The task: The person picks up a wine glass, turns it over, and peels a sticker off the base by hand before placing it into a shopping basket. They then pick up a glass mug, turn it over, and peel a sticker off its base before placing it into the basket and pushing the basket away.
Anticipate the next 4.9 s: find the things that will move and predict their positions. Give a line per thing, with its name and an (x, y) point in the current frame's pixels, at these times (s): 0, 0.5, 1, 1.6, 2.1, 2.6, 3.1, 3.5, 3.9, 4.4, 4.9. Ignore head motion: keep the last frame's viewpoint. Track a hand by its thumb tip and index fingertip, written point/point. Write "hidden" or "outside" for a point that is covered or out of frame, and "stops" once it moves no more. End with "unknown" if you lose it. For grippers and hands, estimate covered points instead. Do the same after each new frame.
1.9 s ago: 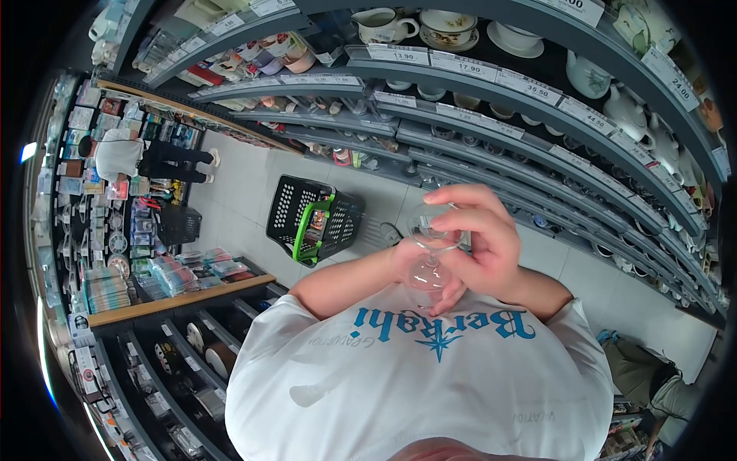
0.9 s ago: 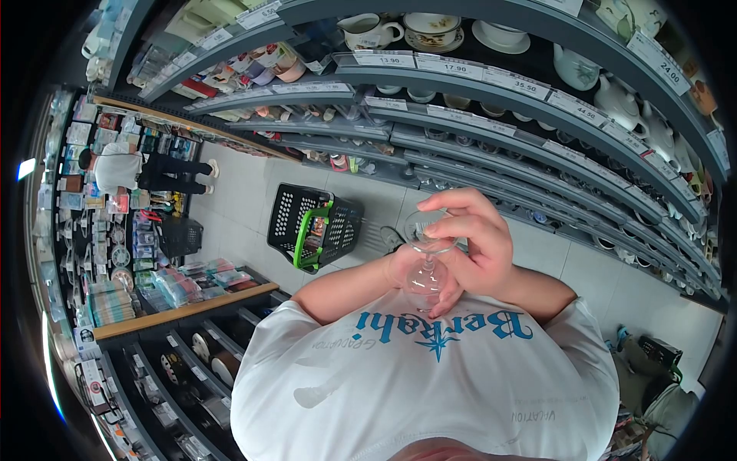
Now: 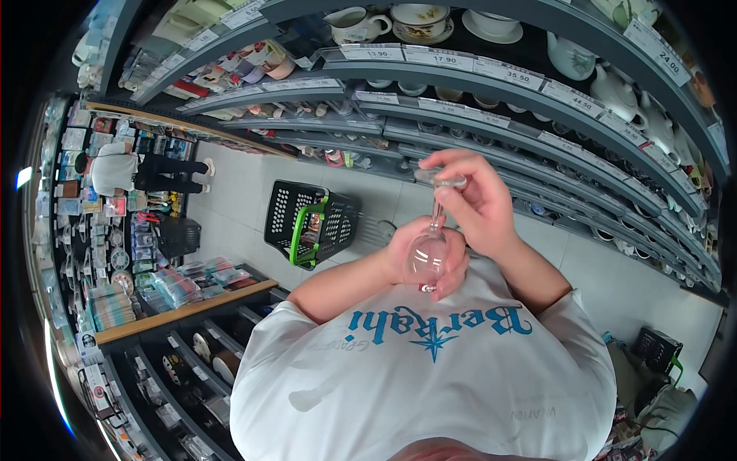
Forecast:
clear wine glass: (432, 240) (443, 233) (503, 247) (527, 259) (484, 267) (369, 204) (261, 209) (234, 207) (233, 211) (250, 213) (242, 218)
left hand: (437, 213)/(445, 271) (412, 193)/(474, 252) (444, 253)/(498, 257) (457, 253)/(494, 261) (415, 249)/(463, 259) (340, 240)/(362, 186) (239, 198)/(264, 193) (206, 183)/(226, 176) (212, 169)/(224, 178) (239, 164)/(256, 182) (233, 172)/(250, 191)
right hand: (441, 197)/(442, 182) (449, 172)/(438, 157) (523, 177)/(510, 152) (556, 203)/(553, 182) (517, 215)/(515, 195) (402, 150)/(395, 125) (289, 234)/(291, 196) (259, 256)/(254, 225) (254, 262)/(248, 240) (266, 231)/(269, 225) (260, 231)/(266, 230)

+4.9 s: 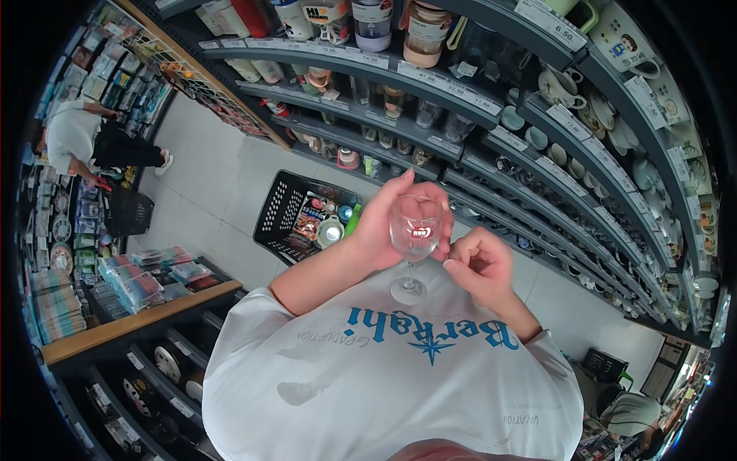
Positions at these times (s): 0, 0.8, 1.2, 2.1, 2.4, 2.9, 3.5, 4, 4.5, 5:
clear wine glass: (413, 240) (400, 239) (400, 238) (483, 246) (546, 245) (591, 257) (610, 262) (604, 245) (569, 235) (484, 211)
left hand: (404, 168)/(443, 207) (382, 161)/(428, 209) (385, 160)/(431, 207) (462, 166)/(505, 213) (550, 222)/(552, 230) (594, 257)/(587, 251) (612, 257)/(605, 262) (606, 259)/(599, 237) (568, 232)/(567, 229) (480, 192)/(492, 188)
right hand: (446, 263)/(464, 264) (443, 232)/(453, 229) (445, 233)/(457, 226) (497, 249)/(509, 223) (552, 251)/(562, 245) (600, 264)/(604, 258) (618, 264)/(620, 256) (612, 250)/(619, 240) (580, 229)/(586, 216) (504, 212)/(506, 190)

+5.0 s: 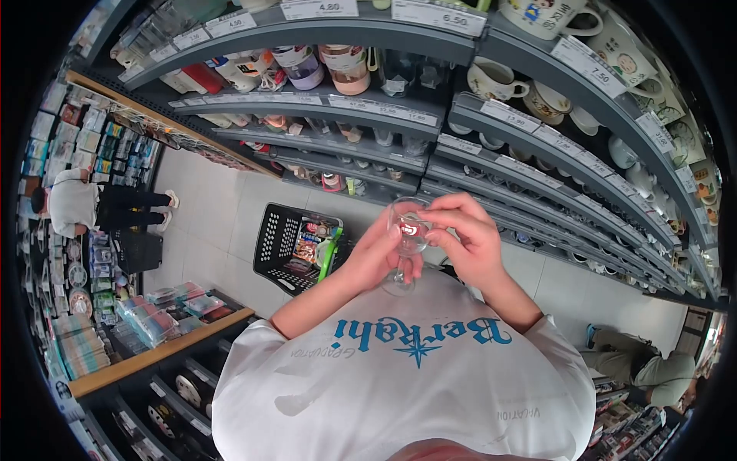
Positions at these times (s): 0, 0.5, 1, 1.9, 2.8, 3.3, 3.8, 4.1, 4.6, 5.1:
clear wine glass: (407, 239) (371, 237) (365, 244) (351, 225) (364, 258) (358, 259) (388, 254) (426, 259) (471, 256) (506, 252)
left hand: (394, 222)/(422, 210) (358, 214)/(396, 212) (346, 211)/(392, 216) (311, 207)/(333, 182) (344, 225)/(374, 232) (333, 226)/(370, 223) (364, 220)/(399, 218) (404, 218)/(436, 227) (452, 213)/(474, 227) unknown
right hand: (430, 236)/(425, 215) (391, 237)/(391, 213) (380, 256)/(387, 212) (365, 294)/(368, 256) (383, 290)/(371, 274) (368, 308)/(359, 296) (397, 306)/(386, 300) (436, 298)/(427, 291) (481, 295)/(474, 288) (507, 290)/(502, 283)

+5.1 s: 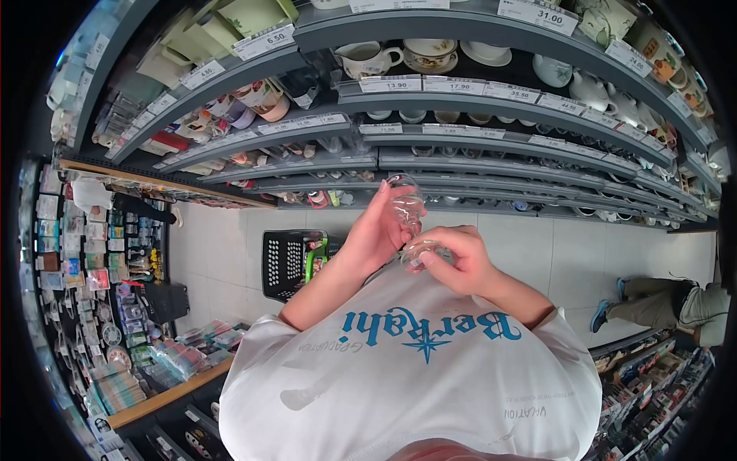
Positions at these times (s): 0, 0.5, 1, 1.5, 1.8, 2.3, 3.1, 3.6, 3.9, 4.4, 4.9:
clear wine glass: (409, 216) (428, 206) (455, 202) (472, 203) (479, 202) (463, 188) (484, 207) (481, 215) (484, 217) (487, 215) (480, 217)
right hand: (425, 254)/(413, 247) (450, 241)/(436, 233) (481, 231)/(469, 225) (496, 236)/(490, 228) (502, 242)/(497, 236) (504, 246)/(498, 198) (529, 237)/(536, 187) (525, 240)/(532, 200) (518, 213)/(512, 189) (516, 218)/(526, 204) (515, 223)/(512, 204)

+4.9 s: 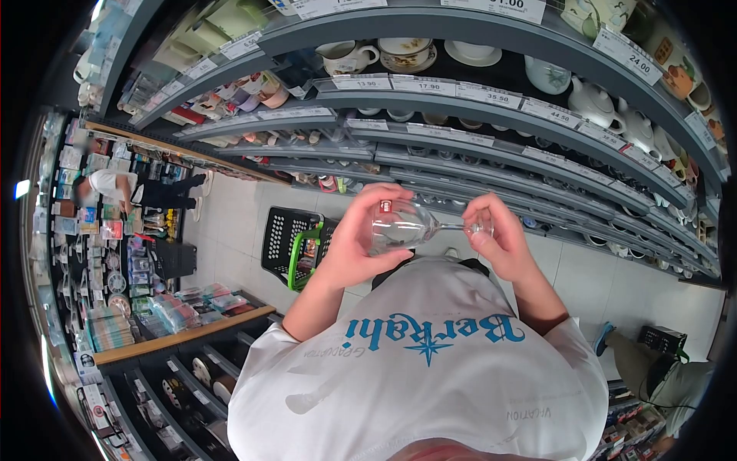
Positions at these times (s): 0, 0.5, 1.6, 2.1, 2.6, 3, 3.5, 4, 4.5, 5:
clear wine glass: (421, 225) (422, 232) (428, 221) (428, 218) (428, 228) (450, 246) (456, 264) (423, 265) (442, 246) (456, 302)
left hand: (410, 255)/(400, 194) (414, 256)/(402, 201) (415, 243)/(399, 190) (421, 247)/(399, 182) (394, 219)/(409, 196) (411, 213)/(441, 225) (420, 219)/(453, 235) (396, 224)/(430, 231) (401, 237)/(417, 211) (420, 219)/(431, 202)
right hand: (468, 238)/(469, 217) (467, 243)/(472, 204) (469, 243)/(474, 209) (475, 253)/(482, 205) (471, 276)/(487, 206) (463, 298)/(475, 220) (493, 327)/(485, 226) (566, 271)/(527, 210) (476, 293)/(496, 223) (491, 261)/(476, 219)

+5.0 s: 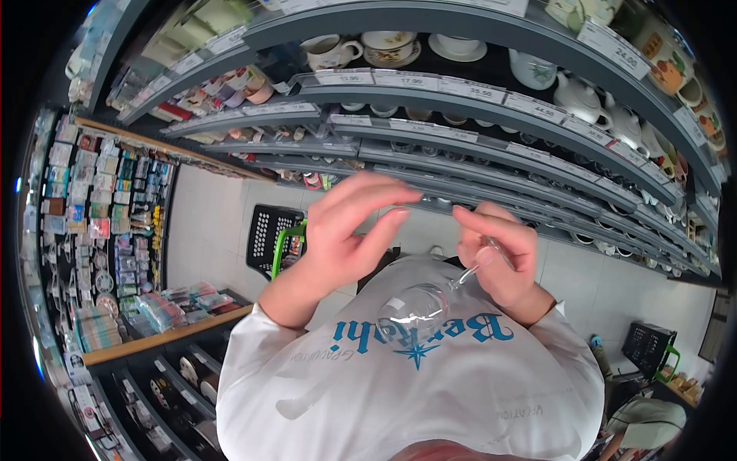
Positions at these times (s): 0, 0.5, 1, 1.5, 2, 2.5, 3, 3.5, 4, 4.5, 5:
clear wine glass: (435, 296) (431, 305) (417, 297) (416, 304) (411, 304) (406, 309) (405, 308) (409, 303) (414, 300) (415, 307) (415, 309)
left hand: (398, 211)/(409, 194) (436, 211)/(453, 196) (424, 221)/(440, 201) (435, 209)/(451, 200) (446, 206)/(458, 193) (442, 216)/(459, 204) (423, 203)/(439, 194) (415, 186)/(433, 180) (455, 223)/(473, 199) (497, 234)/(501, 218) (500, 238)/(498, 225)
right hand: (472, 254)/(455, 211) (477, 255)/(461, 210) (462, 260)/(450, 210) (460, 277)/(454, 214) (447, 286)/(454, 212) (446, 294)/(451, 223) (448, 292)/(452, 218) (451, 284)/(455, 209) (458, 286)/(465, 198) (459, 294)/(504, 187) (460, 298)/(509, 198)

